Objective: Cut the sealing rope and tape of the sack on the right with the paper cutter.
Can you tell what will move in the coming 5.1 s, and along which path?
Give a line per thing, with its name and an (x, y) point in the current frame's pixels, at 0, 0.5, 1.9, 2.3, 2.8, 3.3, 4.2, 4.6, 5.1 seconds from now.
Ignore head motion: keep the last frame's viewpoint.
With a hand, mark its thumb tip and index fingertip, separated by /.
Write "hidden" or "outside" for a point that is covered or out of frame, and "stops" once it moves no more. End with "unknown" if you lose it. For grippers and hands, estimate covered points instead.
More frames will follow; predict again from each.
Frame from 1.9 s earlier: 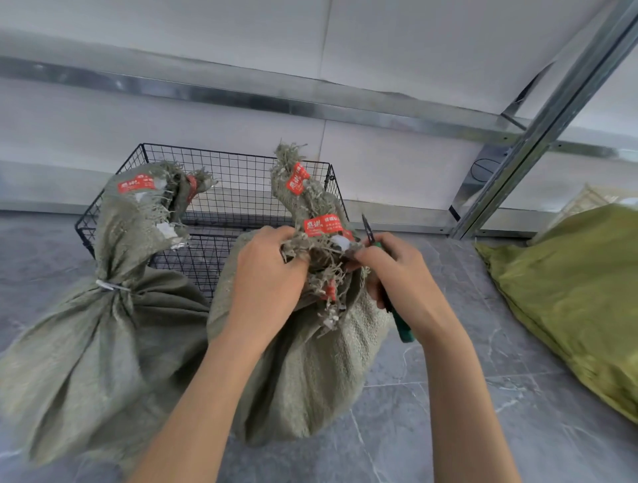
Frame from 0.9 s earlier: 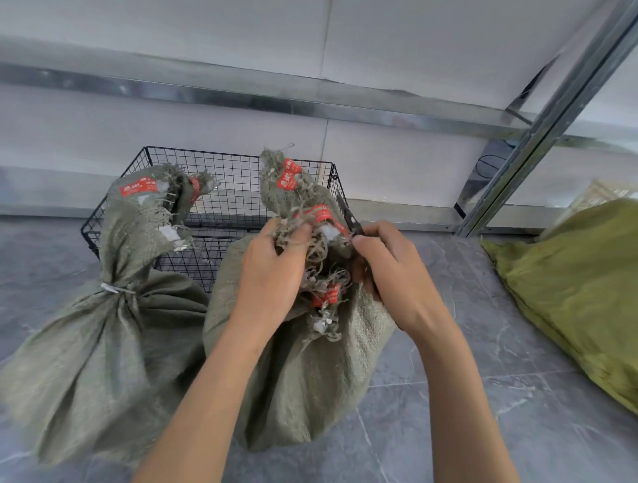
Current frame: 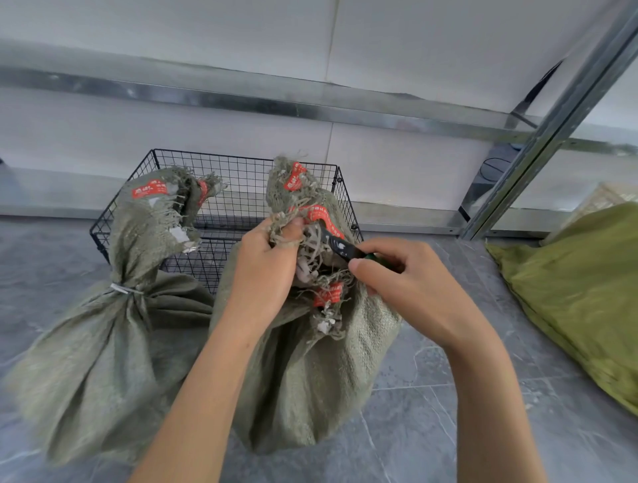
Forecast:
green-handled paper cutter: (373, 261) (373, 258) (383, 253) (380, 257) (378, 247) (369, 257) (363, 258) (348, 259) (377, 244)
left hand: (299, 211)/(306, 222) (303, 211)/(311, 226) (313, 214)/(319, 214) (317, 222)/(304, 195) (314, 225)/(308, 206) (305, 198)/(307, 208) (306, 207)/(290, 194) (296, 210)/(292, 201) (306, 207)/(290, 196)
right hand: (349, 260)/(345, 270) (358, 260)/(351, 267) (361, 247)/(358, 259) (353, 251)/(351, 250) (355, 231)/(354, 227) (341, 249)/(340, 236) (335, 243)/(336, 234) (323, 239)/(328, 225) (357, 225)/(357, 218)

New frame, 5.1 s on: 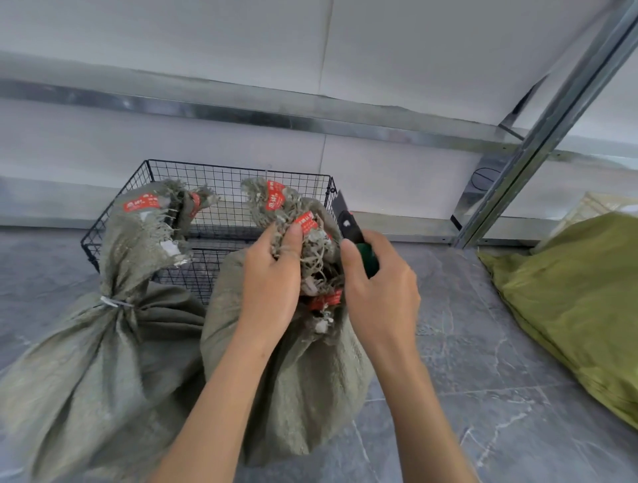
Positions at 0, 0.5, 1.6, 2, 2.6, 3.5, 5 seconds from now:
green-handled paper cutter: (366, 257) (372, 251) (403, 264) (403, 259) (396, 255) (401, 240) (371, 245)
left hand: (296, 221)/(281, 210) (304, 222)/(286, 207) (273, 217)/(290, 234) (320, 251)/(302, 224) (267, 252)/(277, 233) (328, 246)/(307, 213) (287, 228)/(297, 214)
right hand: (345, 238)/(346, 231) (339, 232)/(348, 230) (380, 247)/(378, 243) (381, 241)/(373, 233) (354, 248)/(370, 243) (370, 235)/(376, 236) (352, 244)/(357, 241)

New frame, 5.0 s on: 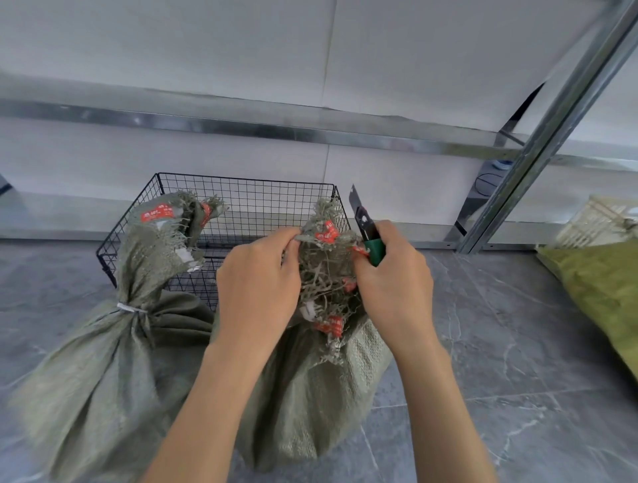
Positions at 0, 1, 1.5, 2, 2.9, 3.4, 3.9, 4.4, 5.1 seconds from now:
grey-green woven sack with red tape: (303, 354) (306, 356) (304, 355) (302, 356) (301, 356) (304, 354) (303, 350) (291, 346) (289, 339)
green-handled paper cutter: (375, 249) (378, 262) (385, 249) (374, 284) (376, 262) (365, 261) (362, 262) (327, 273) (317, 276)
left hand: (294, 234)/(303, 221) (313, 245)/(311, 269) (310, 237)/(302, 272) (301, 229)/(296, 263) (305, 225)/(309, 250) (295, 208)/(322, 218) (303, 216)/(316, 223) (263, 228)/(280, 242) (255, 225)/(272, 226)
right hand: (356, 249)/(361, 246) (336, 260)/(343, 251) (360, 245)/(371, 235) (341, 290)/(355, 295) (348, 263)/(355, 261) (332, 260)/(336, 251) (330, 251)/(339, 258) (300, 265)/(305, 247) (291, 270)/(299, 241)

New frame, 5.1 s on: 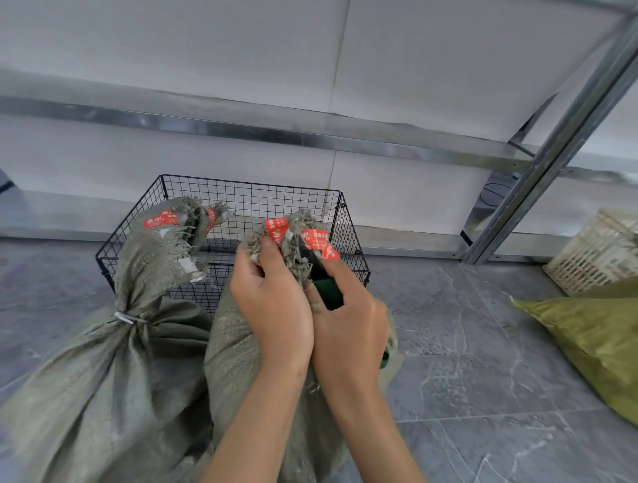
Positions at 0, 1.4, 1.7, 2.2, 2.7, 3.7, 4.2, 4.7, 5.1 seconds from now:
grey-green woven sack with red tape: (297, 361) (288, 375) (297, 374) (308, 369) (308, 367) (310, 371) stops
green-handled paper cutter: (328, 292) (324, 292) (346, 289) (374, 300) (386, 286) (391, 279) (388, 280) stops
left hand: (264, 236)/(283, 238) (253, 239)/(267, 267) (272, 225)/(280, 250) (277, 222)/(293, 235) (280, 219)/(294, 227) (298, 229)/(316, 233) (297, 221)/(312, 242) (302, 223)/(322, 242) (311, 230)/(310, 262)
right hand: (301, 285)/(309, 254) (298, 276)/(300, 262) (312, 281)/(315, 270) (341, 302)/(358, 287) (350, 277)/(368, 279) (361, 272)/(365, 276) (357, 276)/(359, 274) (359, 273)/(360, 273) (354, 275)/(356, 278)

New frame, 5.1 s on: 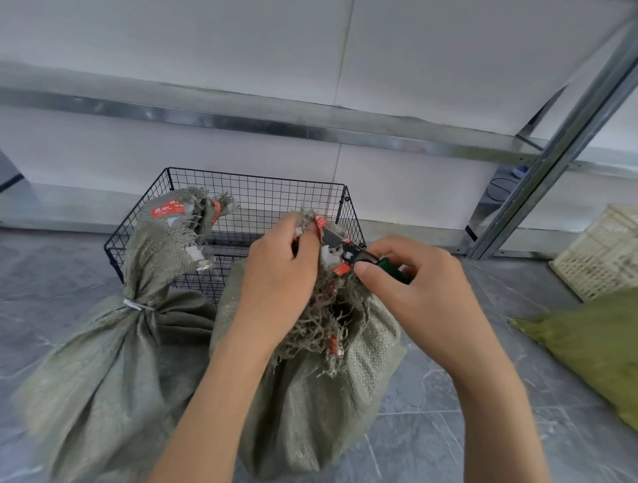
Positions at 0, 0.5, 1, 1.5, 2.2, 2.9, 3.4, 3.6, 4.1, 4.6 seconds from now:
green-handled paper cutter: (387, 268) (383, 265) (365, 271) (352, 276) (368, 283) (363, 260) (387, 264) (391, 265) (395, 254) (387, 260)
left hand: (315, 219)/(314, 250) (317, 211)/(324, 222) (324, 216)/(322, 253) (307, 226)/(317, 255) (275, 207)/(280, 219) (310, 219)/(325, 233) (362, 247)/(340, 245) (339, 244)/(336, 254) (314, 244)/(314, 252) (317, 233)/(323, 240)
right hand: (357, 263)/(359, 266) (352, 248)/(357, 255) (341, 251)/(338, 245) (333, 258)/(332, 242) (333, 275)/(340, 299) (325, 259)/(328, 251) (358, 240)/(366, 249) (352, 246)/(369, 252) (366, 251)/(380, 253) (353, 257)/(367, 246)

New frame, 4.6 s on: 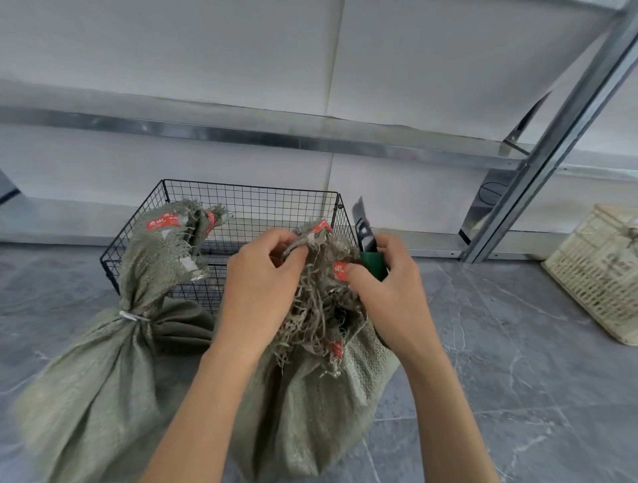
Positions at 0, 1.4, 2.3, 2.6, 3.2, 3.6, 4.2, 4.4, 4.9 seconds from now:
grey-green woven sack with red tape: (307, 362) (301, 363) (296, 364) (286, 365) (297, 359) (308, 364) (320, 364) (318, 366) (317, 371)
green-handled paper cutter: (374, 266) (369, 270) (368, 273) (353, 281) (359, 273) (375, 295) (398, 281) (389, 280) (407, 306)
left hand: (306, 242)/(312, 248) (302, 236)/(318, 221) (319, 216)/(317, 246) (310, 224)/(317, 258) (293, 233)/(310, 251) (282, 227)/(286, 266) (355, 253)/(342, 237) (376, 287)/(363, 257) (326, 304)/(343, 309)
right hand: (341, 264)/(354, 253) (338, 254)/(336, 249) (338, 250)/(341, 241) (328, 255)/(328, 251) (341, 248)/(334, 269) (343, 282)/(348, 293) (378, 239)/(376, 243) (365, 239)/(363, 244) (383, 282)/(382, 295)

